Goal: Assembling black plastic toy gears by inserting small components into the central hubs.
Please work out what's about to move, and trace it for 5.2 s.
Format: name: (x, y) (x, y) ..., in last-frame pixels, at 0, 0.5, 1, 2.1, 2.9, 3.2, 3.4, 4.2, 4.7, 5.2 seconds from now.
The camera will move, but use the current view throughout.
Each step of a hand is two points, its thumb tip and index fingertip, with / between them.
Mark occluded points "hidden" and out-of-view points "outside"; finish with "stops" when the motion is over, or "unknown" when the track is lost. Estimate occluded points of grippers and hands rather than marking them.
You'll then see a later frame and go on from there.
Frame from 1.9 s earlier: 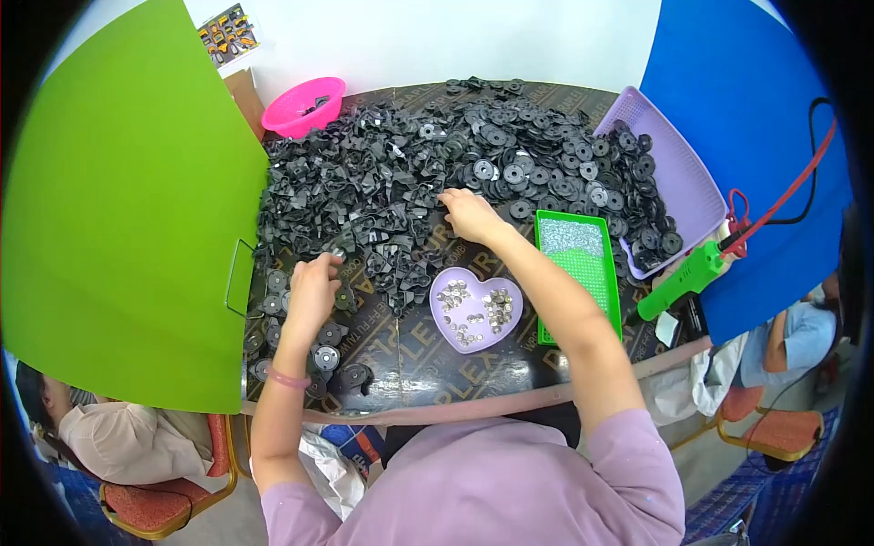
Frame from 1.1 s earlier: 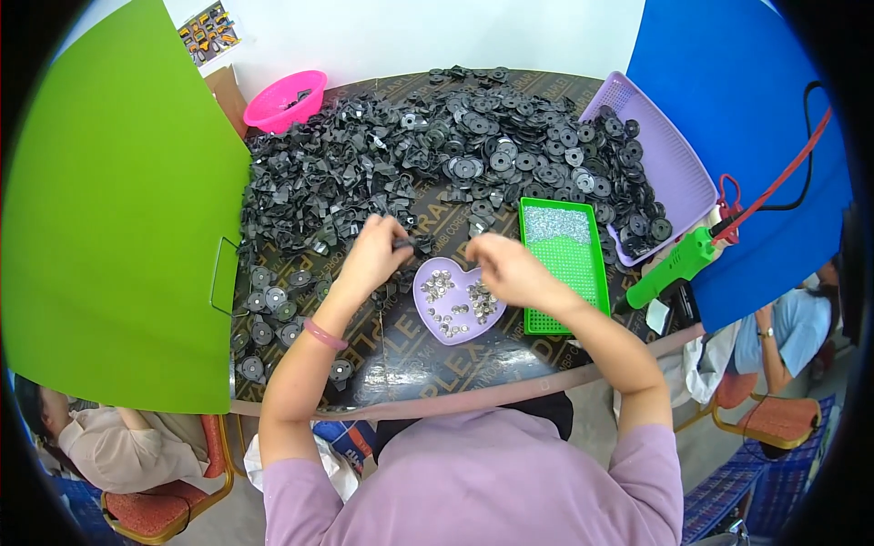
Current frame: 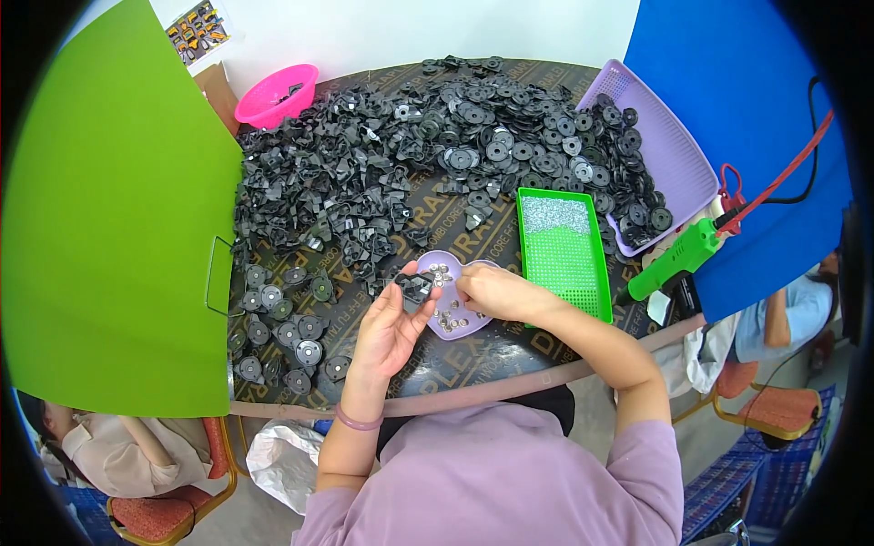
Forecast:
black plastic gear housing: (414, 287) (414, 289) (414, 291) (446, 296) (453, 301) (454, 303) (455, 304) (456, 305) (451, 320) (450, 324)
black plastic disc: hidden hidden hidden hidden hidden hidden (505, 270) (500, 289) (455, 306) (454, 311)
small metal insert: hidden hidden hidden (476, 275) (461, 292) (455, 298) (451, 302) (455, 303) (455, 306) (454, 312)
left hand: (390, 285)/(414, 267) (393, 285)/(414, 266) (393, 286)/(415, 269) (425, 290)/(448, 274) (433, 296)/(458, 278) (433, 298)/(457, 281) (426, 296)/(454, 280) (426, 299)/(453, 280) (429, 305)/(455, 284) (430, 313)/(455, 290)
right hand: (472, 304)/(470, 299) (477, 300)/(477, 292) (479, 292)/(475, 287) (474, 284)/(472, 269) (454, 316)/(456, 294) (458, 313)/(454, 288) (500, 273)/(487, 241) (504, 291)/(504, 286) (456, 287)/(464, 282) (455, 293)/(462, 289)

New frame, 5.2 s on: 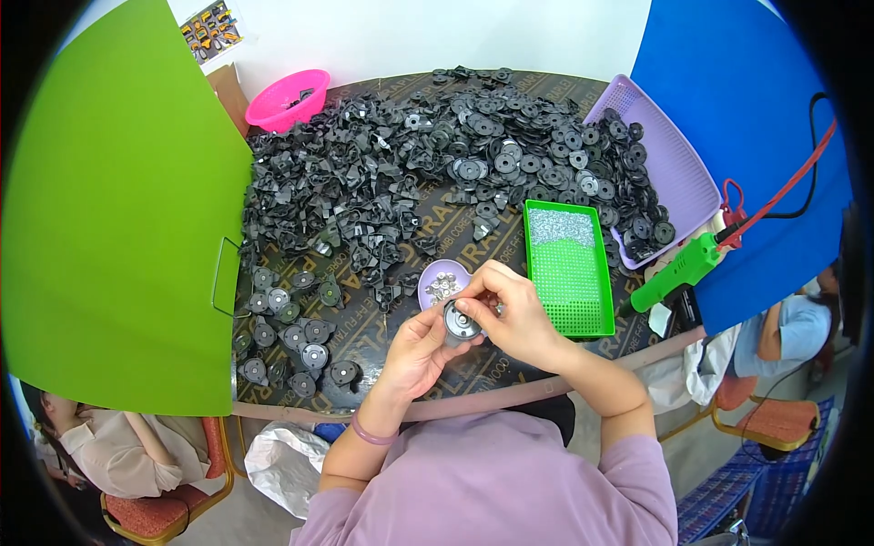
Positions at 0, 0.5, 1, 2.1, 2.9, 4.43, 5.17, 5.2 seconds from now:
black plastic gear housing: (457, 332) (459, 333) (459, 329) (357, 334) hidden (337, 321) stops
black plastic disc: (462, 319) (463, 320) (461, 317) (354, 327) hidden (336, 317) stops
black plastic gear housing: hidden hidden hidden hidden hidden (412, 299) (454, 306) (453, 306)
left hand: (439, 320)/(463, 298) (441, 325)/(463, 300) (441, 321)/(465, 300) (350, 322)/(349, 309) (351, 328)/(349, 315) (387, 294)/(411, 281) (433, 301)/(456, 292) (434, 302)/(457, 293)
right hand: (463, 302)/(470, 298) (463, 301)/(472, 297) (462, 299)/(470, 294) (463, 296)/(464, 270) (469, 324)/(463, 316) (469, 309)/(468, 304) (460, 304)/(461, 297) (459, 305)/(461, 298)

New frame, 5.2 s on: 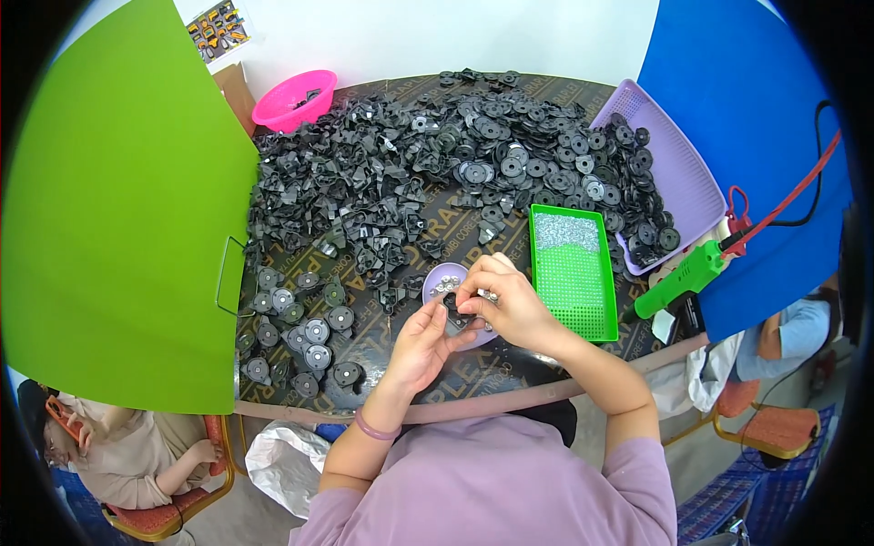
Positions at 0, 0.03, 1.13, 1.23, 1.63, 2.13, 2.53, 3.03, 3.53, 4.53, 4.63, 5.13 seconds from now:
black plastic gear housing: (457, 310) (457, 310) (465, 313) (465, 312) (464, 313) (453, 309) (422, 306) (419, 308) (419, 309) (439, 309) (442, 309) (459, 319)
small metal insert: hidden hidden hidden hidden (464, 310) (449, 308) (419, 305) (418, 306) (417, 307) (436, 306) (441, 307) hidden
black plastic disc: hidden hidden hidden hidden hidden hidden hidden hidden hidden (511, 233) (505, 248) (456, 307)
left hand: (437, 305)/(460, 296) (438, 306)/(461, 297) (453, 308)/(470, 294) (451, 308)/(468, 293) (446, 308)/(466, 294) (430, 308)/(452, 293) (400, 307)/(420, 288) (395, 307)/(417, 288) (395, 309)/(418, 291) (416, 308)/(436, 291) (422, 311)/(438, 291) (442, 318)/(444, 293)
right hand: (464, 308)/(465, 301) (463, 309)/(465, 302) (470, 307)/(473, 300) (473, 303)/(476, 299) (471, 303)/(475, 297) (502, 238)/(500, 221) (497, 218)/(487, 209) (498, 226)/(501, 225) (506, 233)/(504, 229) (508, 245)/(505, 231) (496, 245)/(495, 238) (457, 286)/(464, 286)

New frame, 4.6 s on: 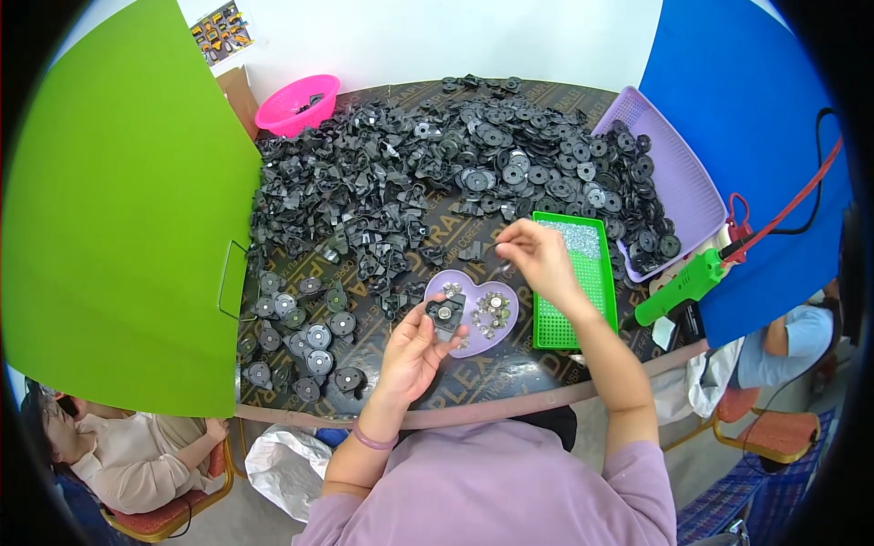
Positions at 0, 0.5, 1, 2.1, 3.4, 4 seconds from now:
black plastic gear housing: (445, 315) (462, 325) (405, 342) hidden hidden hidden
black plastic disc: (508, 255) (459, 313) (405, 337) hidden hidden hidden
left hand: (425, 317)/(442, 297) (445, 324)/(448, 299) (410, 340)/(412, 326) (374, 336)/(370, 321) (424, 340)/(430, 304) (409, 325)/(430, 309)
right hand: (499, 252)/(499, 245) (460, 292)/(468, 293) (474, 295)/(476, 272) (490, 320)/(477, 312) (499, 295)/(491, 282) (498, 297)/(496, 292)

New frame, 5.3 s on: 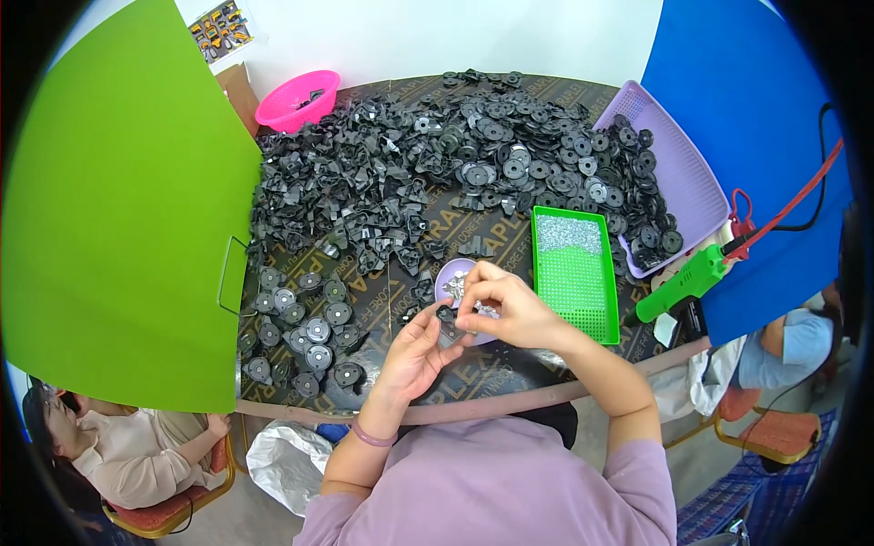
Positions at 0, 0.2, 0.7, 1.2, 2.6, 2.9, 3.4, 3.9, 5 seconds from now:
black plastic gear housing: (449, 325) (454, 324) (456, 324) (411, 345) (443, 327) (452, 338) (451, 341) (445, 341) hidden
small metal insert: hidden hidden (457, 320) (408, 343) (441, 324) (450, 334) (453, 330) hidden hidden
black plastic disc: hidden hidden hidden hidden (491, 291) (470, 323) (454, 332) (447, 331) hidden
left hand: (432, 319)/(449, 301) (438, 319)/(455, 299) (437, 317)/(455, 300) (387, 343)/(403, 323) (419, 328)/(432, 303) (431, 328)/(451, 310) (425, 328)/(450, 315) (424, 336)/(441, 314) (345, 366)/(338, 346)
right hand: (463, 322)/(468, 315) (460, 322)/(465, 312) (468, 306)/(462, 294) (491, 219)/(484, 211) (482, 276)/(474, 280) (456, 303)/(453, 302) (442, 318)/(442, 309) (456, 366)/(452, 343) (426, 338)/(417, 322)

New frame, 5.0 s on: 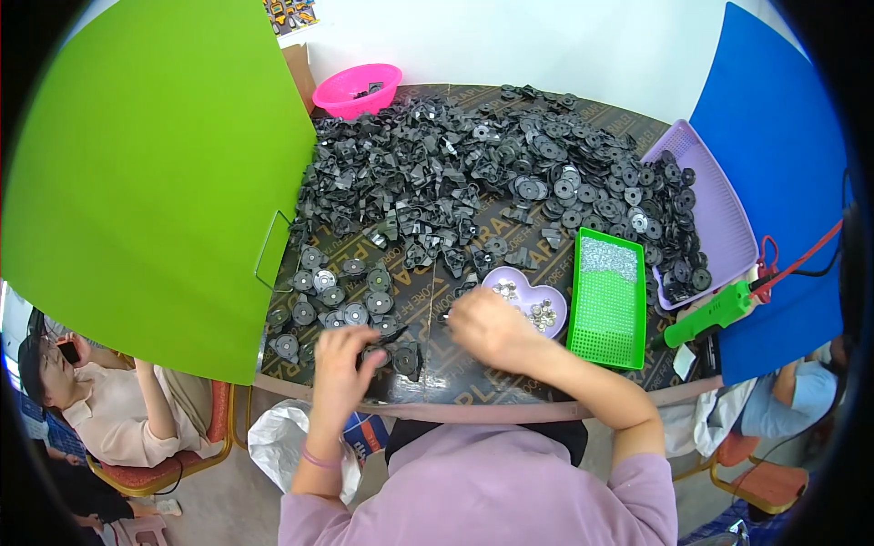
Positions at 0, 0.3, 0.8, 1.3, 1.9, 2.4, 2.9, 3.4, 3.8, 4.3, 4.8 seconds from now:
black plastic gear housing: hidden hidden (408, 221) (434, 305) (424, 331) (412, 334) (406, 333) (411, 332) (416, 332) (455, 333) (459, 333)
left hand: (377, 356)/(373, 335) (404, 260)/(414, 241) (413, 229)/(410, 209) (412, 293)/(441, 281) (402, 329)/(420, 311) (392, 338)/(404, 315) (387, 342)/(395, 315) (393, 339)/(401, 313) (397, 339)/(406, 313) (435, 339)/(450, 311) (431, 340)/(449, 309)
right hand: (462, 338)/(456, 322) (573, 246)/(563, 236) (500, 250)/(494, 231) (528, 225)/(528, 222) (530, 304)/(531, 303) (520, 314)/(516, 309) (521, 317)/(518, 311) (511, 300)/(510, 295) (512, 295)/(512, 292) (484, 345)/(474, 329) (498, 323)/(493, 301)

